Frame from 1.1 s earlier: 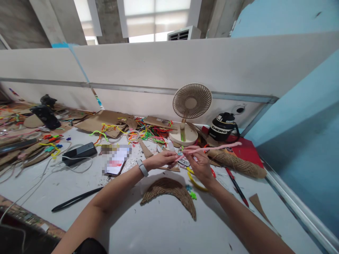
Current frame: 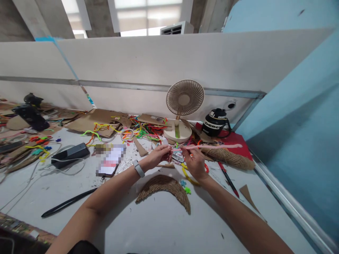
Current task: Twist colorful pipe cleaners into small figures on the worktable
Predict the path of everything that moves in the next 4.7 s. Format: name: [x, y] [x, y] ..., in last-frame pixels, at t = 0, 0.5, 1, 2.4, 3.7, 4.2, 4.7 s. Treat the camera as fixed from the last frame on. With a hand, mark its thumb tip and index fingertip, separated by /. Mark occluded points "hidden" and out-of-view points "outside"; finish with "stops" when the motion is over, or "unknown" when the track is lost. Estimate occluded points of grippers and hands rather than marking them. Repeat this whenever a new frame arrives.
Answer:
pink pipe cleaner: [206, 147] [197, 141] [193, 143] [175, 183] [178, 184] [178, 180] [180, 181]
right hand: [182, 149]/[181, 150] [180, 146]/[180, 154] [181, 146]/[184, 154] [171, 161]/[169, 159] [179, 148]/[181, 156] [180, 147]/[183, 156] [184, 145]/[183, 154]

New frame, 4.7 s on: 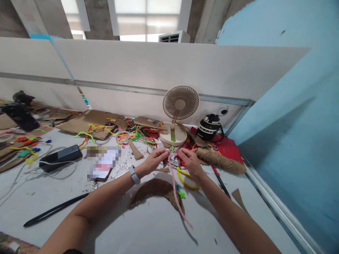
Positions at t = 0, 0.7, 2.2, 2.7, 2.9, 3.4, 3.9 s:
pink pipe cleaner: [174, 185] [172, 169] [158, 173] [176, 152] [173, 153] stops
left hand: [169, 152]/[167, 160] [171, 152]/[170, 155] [174, 158]/[174, 159] [173, 156]/[172, 159] [171, 157]/[172, 158] [173, 157]/[169, 161] [173, 155]/[168, 160]
right hand: [179, 149]/[178, 158] [171, 155]/[171, 157] [176, 153]/[176, 151] [178, 151]/[177, 157] [176, 154]/[177, 156] [181, 157]/[182, 161] [176, 155]/[175, 154]

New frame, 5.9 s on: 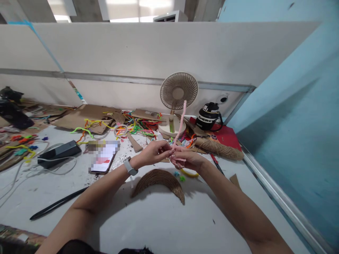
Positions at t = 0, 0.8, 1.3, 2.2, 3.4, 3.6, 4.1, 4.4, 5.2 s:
pink pipe cleaner: [180, 131] [194, 137] [178, 130] [186, 135] [173, 153] [173, 154] [185, 148] [187, 144] [171, 158]
left hand: [173, 152]/[169, 154] [168, 142]/[164, 152] [167, 139]/[163, 149] [166, 145]/[161, 152] [160, 138]/[160, 145] [160, 138]/[159, 145] [161, 141]/[160, 149] stops
right hand: [171, 157]/[170, 155] [174, 141]/[173, 146] [175, 138]/[175, 145] [176, 138]/[173, 137] [164, 146]/[161, 144] [164, 146]/[162, 143] [168, 143]/[166, 143] [168, 143]/[167, 144] [165, 149]/[162, 147]

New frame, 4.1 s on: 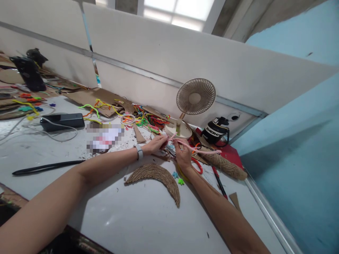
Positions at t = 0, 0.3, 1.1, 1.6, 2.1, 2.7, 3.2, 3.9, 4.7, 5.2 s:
pink pipe cleaner: [192, 149] [195, 146] [175, 157] [177, 157] [192, 149] [194, 148] [193, 147] [194, 150] [190, 148] [194, 147]
left hand: [170, 136]/[165, 145] [171, 136]/[166, 145] [170, 135]/[165, 144] [171, 137]/[166, 145] [173, 136]/[166, 145] [175, 141]/[166, 148] [173, 139]/[164, 145] [172, 136]/[166, 143] [172, 147]/[166, 151] [174, 141]/[171, 148]
right hand: [175, 140]/[173, 140] [175, 141]/[173, 142] [170, 145]/[167, 143] [170, 146]/[168, 147] [172, 143]/[171, 148] [177, 138]/[176, 141] [177, 137]/[178, 140] [178, 137]/[175, 140] [173, 148]/[174, 149] [176, 143]/[176, 144]

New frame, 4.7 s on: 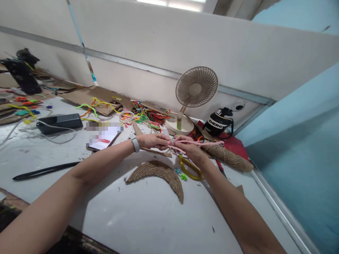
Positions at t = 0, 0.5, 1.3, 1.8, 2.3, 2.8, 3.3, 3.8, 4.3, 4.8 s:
pink pipe cleaner: [192, 143] [196, 142] [199, 138] [194, 141] [200, 131] [197, 141] [196, 141] [189, 147] [186, 141] [184, 136]
left hand: [173, 143]/[167, 147] [174, 136]/[172, 144] [176, 141]/[169, 148] [176, 133]/[173, 140] [173, 132]/[168, 142] [173, 129]/[168, 139] [174, 131]/[167, 140] [172, 130]/[167, 139] [171, 124]/[167, 134] [178, 129]/[170, 138]
right hand: [173, 143]/[175, 145] [177, 138]/[177, 139] [176, 137]/[176, 140] [177, 136]/[174, 137] [177, 135]/[176, 136] [177, 136]/[174, 135] [177, 138]/[173, 138] [175, 141]/[171, 140] [174, 137]/[173, 135] [177, 137]/[175, 137]

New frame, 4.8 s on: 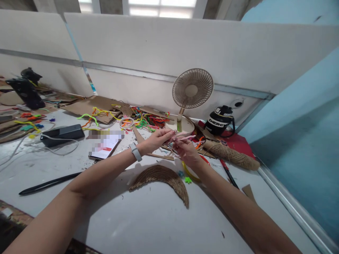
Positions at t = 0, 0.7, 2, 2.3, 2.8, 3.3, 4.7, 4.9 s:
pink pipe cleaner: [183, 138] [181, 142] [194, 137] [185, 140] [186, 136] [182, 144] stops
left hand: [176, 132]/[169, 142] [173, 151]/[163, 155] [176, 147]/[171, 155] [177, 147]/[174, 153] [176, 145]/[173, 152] [173, 134]/[171, 140] [170, 133]/[162, 143] [170, 133]/[162, 143]
right hand: [176, 140]/[175, 140] [172, 148]/[172, 147] [179, 143]/[177, 142] [176, 144]/[174, 145] [176, 141]/[175, 143] [176, 140]/[172, 137] [174, 142]/[169, 141] [174, 141]/[170, 141]

